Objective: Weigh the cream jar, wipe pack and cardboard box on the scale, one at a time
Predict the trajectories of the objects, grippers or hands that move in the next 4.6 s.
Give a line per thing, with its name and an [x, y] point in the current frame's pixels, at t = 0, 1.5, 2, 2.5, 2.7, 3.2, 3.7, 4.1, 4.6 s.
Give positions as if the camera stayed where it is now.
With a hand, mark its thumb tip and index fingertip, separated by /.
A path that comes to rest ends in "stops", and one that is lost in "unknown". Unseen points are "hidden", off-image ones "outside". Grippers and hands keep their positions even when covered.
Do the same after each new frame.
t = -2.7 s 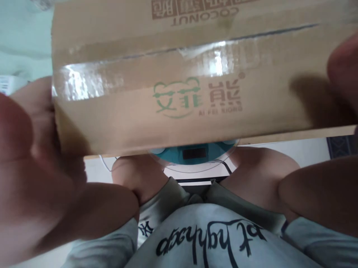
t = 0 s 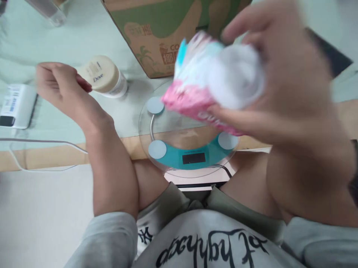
pink wet wipe pack: [210, 86] [184, 121] [184, 113] [275, 71] [274, 76] stops
Dove cream jar: [105, 77] [105, 77] [105, 77] [104, 75] [107, 74] [190, 116] [195, 122] stops
right hand: [214, 94]/[216, 43] [186, 132]/[185, 111] [194, 122]/[180, 95] [256, 79]/[296, 41] [243, 61]/[254, 31] [211, 94]/[202, 86] [208, 95]/[199, 91] [201, 95]/[195, 98] [201, 96]/[197, 98]

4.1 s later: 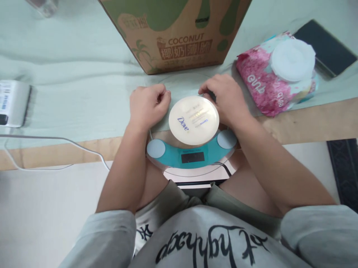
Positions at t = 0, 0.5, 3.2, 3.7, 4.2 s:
Dove cream jar: [194, 121] [197, 121] hidden hidden [84, 89]
left hand: [170, 92]/[158, 103] [207, 157]/[213, 101] unknown

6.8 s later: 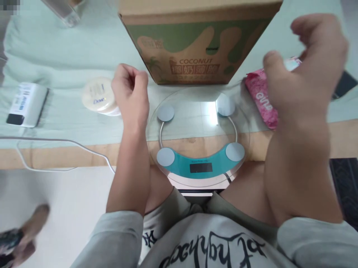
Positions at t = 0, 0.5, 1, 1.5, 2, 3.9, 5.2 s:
pink wet wipe pack: [270, 91] [278, 92] [242, 109] [201, 129] stops
Dove cream jar: [101, 97] [101, 97] [101, 97] [101, 97] [101, 97] [128, 89] [201, 121]
left hand: [147, 71]/[141, 80] [180, 105]/[167, 114] [172, 86]/[158, 106] [175, 83]/[156, 107] [175, 90]/[156, 109] [149, 114]/[108, 65] [180, 90]/[163, 106]
right hand: [260, 65]/[279, 31] [271, 102]/[294, 66] unknown

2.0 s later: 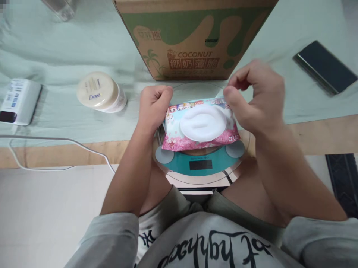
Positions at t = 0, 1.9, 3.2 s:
Dove cream jar: [101, 92] [124, 83] [200, 118]
left hand: [174, 85]/[154, 105] [147, 110]/[104, 58] [179, 86]/[161, 102]
right hand: [221, 91]/[224, 97] [214, 103]/[210, 89] [212, 109]/[211, 104]

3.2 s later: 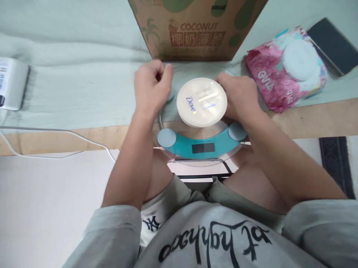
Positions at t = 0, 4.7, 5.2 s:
brown and green cardboard box: [196, 28] [196, 28] [202, 11]

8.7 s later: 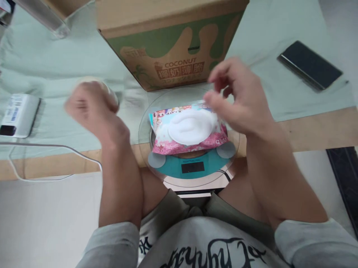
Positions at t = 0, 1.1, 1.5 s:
Dove cream jar: [106, 91] [95, 95] [144, 94]
left hand: [101, 87]/[106, 113] [112, 111]/[76, 88] [165, 123]/[119, 64]
right hand: [202, 103]/[208, 96] [243, 78]/[263, 39] [207, 101]/[207, 82]

